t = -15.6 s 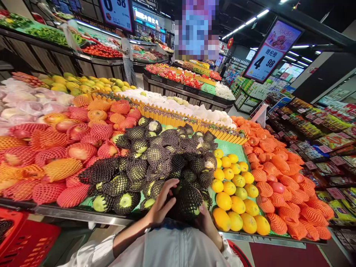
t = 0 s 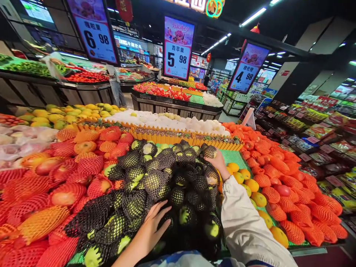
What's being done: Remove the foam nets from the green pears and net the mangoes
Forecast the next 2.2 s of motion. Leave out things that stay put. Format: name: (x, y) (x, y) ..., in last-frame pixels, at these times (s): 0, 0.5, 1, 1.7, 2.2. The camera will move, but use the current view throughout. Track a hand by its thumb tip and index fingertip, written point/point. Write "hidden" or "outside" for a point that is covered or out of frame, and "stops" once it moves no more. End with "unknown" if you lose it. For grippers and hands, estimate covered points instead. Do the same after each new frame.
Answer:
green pear in black foam net: (209, 153) (193, 153) hidden hidden hidden
left hand: (168, 218)/(172, 209) (165, 230)/(174, 212) unknown
right hand: (205, 158)/(212, 148) (198, 164)/(196, 152) (194, 172)/(193, 153) (184, 169)/(184, 163) unknown

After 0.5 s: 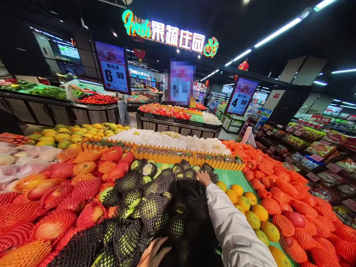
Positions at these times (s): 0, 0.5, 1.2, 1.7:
right hand: (199, 186)/(196, 172) (195, 196)/(193, 175) (185, 193)/(184, 186) unknown

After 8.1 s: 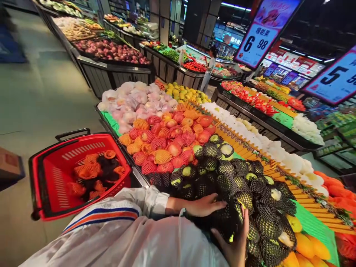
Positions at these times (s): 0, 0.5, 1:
green pear in black foam net: hidden (233, 224) (257, 215)
left hand: (227, 203)/(225, 203) (197, 178)/(193, 172) (162, 175)/(163, 175)

